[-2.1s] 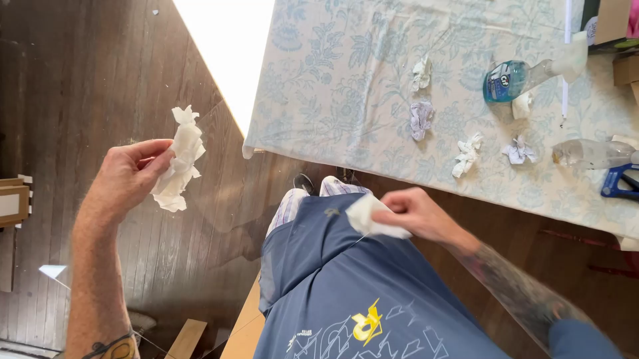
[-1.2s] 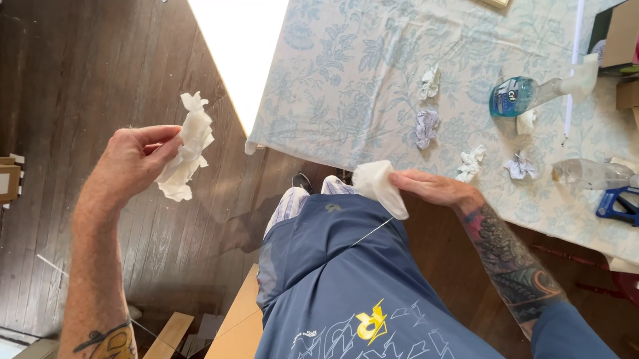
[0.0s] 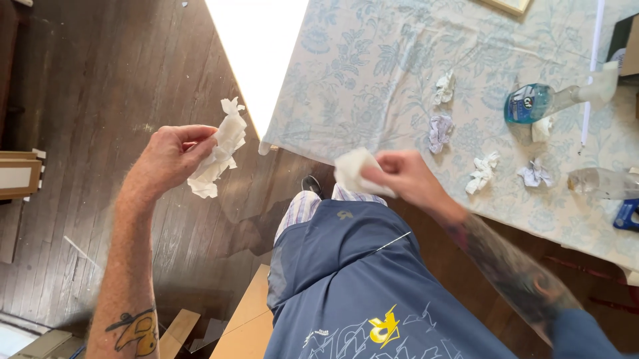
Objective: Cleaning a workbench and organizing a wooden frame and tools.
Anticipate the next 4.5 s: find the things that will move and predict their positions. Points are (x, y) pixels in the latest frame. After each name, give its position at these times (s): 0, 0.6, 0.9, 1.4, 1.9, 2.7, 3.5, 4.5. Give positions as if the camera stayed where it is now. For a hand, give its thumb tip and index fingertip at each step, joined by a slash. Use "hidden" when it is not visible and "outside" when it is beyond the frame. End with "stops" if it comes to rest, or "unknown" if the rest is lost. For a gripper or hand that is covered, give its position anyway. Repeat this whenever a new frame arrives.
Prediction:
clear glass pane: (250, 221) (248, 230) (251, 227) (227, 103) (180, 61) (187, 183) (187, 207) (184, 184)
torn crumpled paper towel: (220, 150) (216, 155) (217, 146) (44, 120) (36, 124) (136, 243) (95, 112) (144, 73)
folded white paper towel: (360, 173) (351, 167) (406, 239) (401, 171) (358, 83) (281, 132) (290, 157) (283, 152)
left hand: (216, 142)/(226, 142) (211, 149)/(223, 157) (211, 140)/(222, 152) (30, 134)/(26, 104) (20, 131)/(9, 112) (117, 250)/(120, 240) (61, 81)/(92, 86) (123, 76)/(135, 76)
right hand: (363, 170)/(364, 180) (355, 161)/(362, 174) (411, 241)/(410, 244) (422, 174)/(408, 169) (385, 88)/(367, 81) (275, 141)/(280, 143) (293, 167)/(286, 162) (276, 147)/(283, 156)

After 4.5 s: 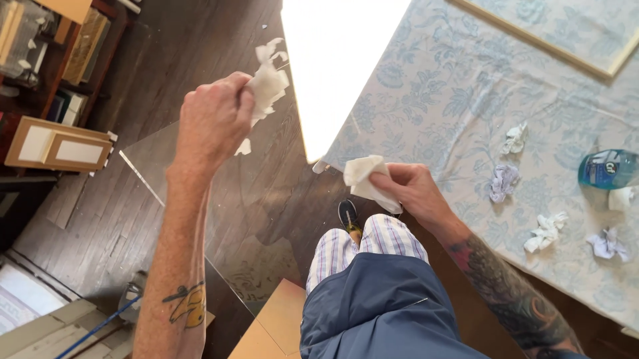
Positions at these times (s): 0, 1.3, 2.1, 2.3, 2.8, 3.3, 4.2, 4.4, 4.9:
clear glass pane: (275, 194) (299, 195) (299, 201) (295, 204) (301, 202) (300, 201) (299, 205) (293, 205) (296, 199)
torn crumpled paper towel: (264, 92) (280, 93) (282, 91) (281, 94) (287, 89) (286, 88) (280, 94) (274, 95) (270, 97)
folded white paper towel: (368, 181) (396, 28) (421, 114) (416, 116) (379, 132) (374, 125) (342, 88) (358, 151) (366, 166)
left hand: (249, 92)/(254, 93) (267, 84)/(266, 92) (270, 86)/(274, 86) (269, 89)/(272, 89) (273, 85)/(276, 85) (273, 80)/(272, 89) (270, 89)/(274, 89) (262, 90)/(266, 89) (260, 87)/(264, 96)
right hand: (364, 176)/(367, 184) (413, 5)/outside (446, 106)/(403, 104) (431, 117)/(421, 104) (380, 133)/(392, 98) (375, 124)/(389, 125) (340, 73)/(340, 70) (352, 143)/(355, 141) (366, 156)/(363, 161)

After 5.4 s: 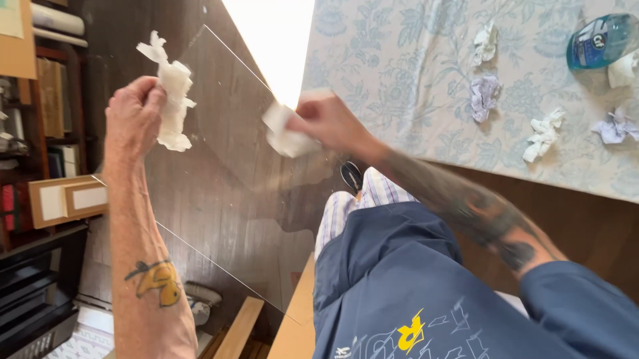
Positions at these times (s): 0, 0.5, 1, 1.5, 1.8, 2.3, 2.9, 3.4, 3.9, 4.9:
torn crumpled paper towel: (174, 98) (164, 100) (175, 96) (162, 101) (157, 108) (153, 109) (157, 111) (166, 107) (189, 94) (186, 86)
folded white paper towel: (288, 131) (282, 129) (367, 197) (250, 97) (374, 205) (329, 175) (420, 196) (379, 212) (266, 100) (211, 35)
left hand: (159, 90)/(170, 98) (150, 95)/(161, 99) (164, 86)/(176, 92) (150, 95)/(162, 103) (145, 103)/(159, 109) (142, 103)/(152, 105) (145, 106)/(157, 111) (151, 96)/(161, 96) (173, 82)/(183, 92) (171, 77)/(180, 91)
right hand: (280, 118)/(287, 125) (284, 113)/(289, 127) (367, 195)/(362, 192) (243, 88)/(255, 94) (376, 204)/(372, 204) (332, 175)/(328, 168) (431, 187)/(415, 188) (384, 216)/(377, 208) (257, 92)/(261, 91) (195, 27)/(211, 29)

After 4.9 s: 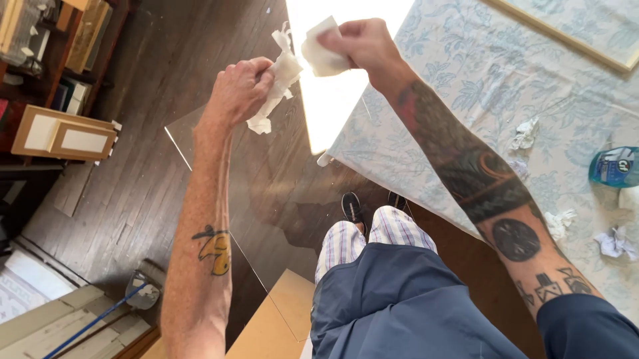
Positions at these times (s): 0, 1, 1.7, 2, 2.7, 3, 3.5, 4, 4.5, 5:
clear glass pane: (300, 179) (253, 139) (273, 121) (273, 168) (293, 241) (315, 233) (325, 238) (317, 234) (268, 248) (256, 253)
torn crumpled paper towel: (279, 82) hidden hidden (104, 203) (97, 197) (296, 146) (312, 167) (303, 169) (231, 200) (216, 215)
folded white paper towel: (326, 48) (453, 223) (461, 137) (449, 169) (433, 211) (437, 219) (444, 227) (407, 160) (374, 220) (268, 121)
right hand: (318, 37)/(325, 42) (467, 221)/(458, 216) (481, 139)/(466, 140) (461, 178)/(445, 167) (435, 214)/(430, 207) (433, 221)/(435, 213) (439, 225)/(442, 229) (406, 153)/(408, 160) (374, 223)/(378, 226) (261, 113)/(266, 113)

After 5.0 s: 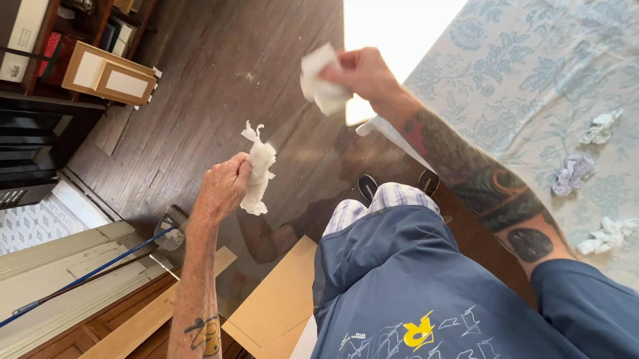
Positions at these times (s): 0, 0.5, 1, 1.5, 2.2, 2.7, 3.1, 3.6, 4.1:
clear glass pane: (295, 214) (310, 226) (311, 225) (310, 220) (302, 215) (301, 214) (309, 214) (315, 216) (314, 213)
torn crumpled paper towel: (259, 172) (268, 167) (278, 162) (289, 154) (291, 151) (292, 152) (297, 149) stops
folded white paper towel: (324, 80) (450, 121) (461, 151) (421, 166) (409, 159) (416, 177) (398, 127) (446, 226) (511, 224)
left hand: (246, 161)/(245, 179) (262, 159)/(262, 171) (271, 153)/(268, 167) (280, 146)/(277, 159) (283, 143)/(280, 156) (282, 144)/(280, 155) (287, 140)/(280, 152) (285, 137)/(277, 155) (290, 132)/(278, 151)
right hand: (320, 70)/(323, 71) (459, 112)/(422, 113) (484, 137)/(437, 133) (430, 155)/(419, 155) (402, 165)/(412, 135) (405, 188)/(412, 152) (387, 128)/(398, 102) (451, 231)/(453, 226) (521, 228)/(497, 219)

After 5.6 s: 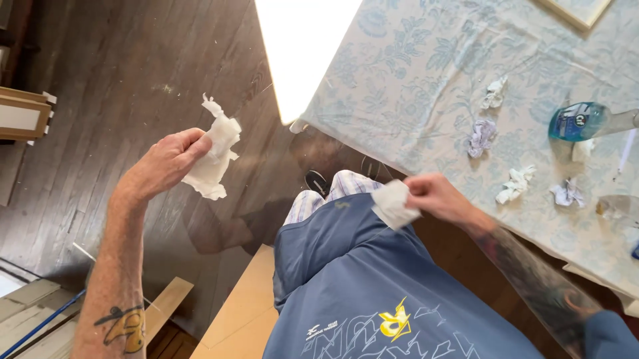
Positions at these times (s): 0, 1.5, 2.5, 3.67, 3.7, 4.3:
clear glass pane: (245, 214) (165, 137) (206, 168) (231, 158) (230, 157) (223, 149)
torn crumpled paper towel: (215, 152) (125, 241) outside (154, 19) (155, 21) (159, 8)
folded white paper towel: (394, 204) (273, 82) (304, 114) (282, 64) (295, 89) outside
left hand: (209, 138)/(207, 163) (99, 250)/(98, 238) outside outside/(141, 32) (132, 1)/(142, 34) outside/(143, 18)
right hand: (399, 202)/(397, 202) (285, 67)/(266, 70) (305, 109)/(294, 111) (281, 53)/(297, 78) (293, 71)/(318, 100) outside

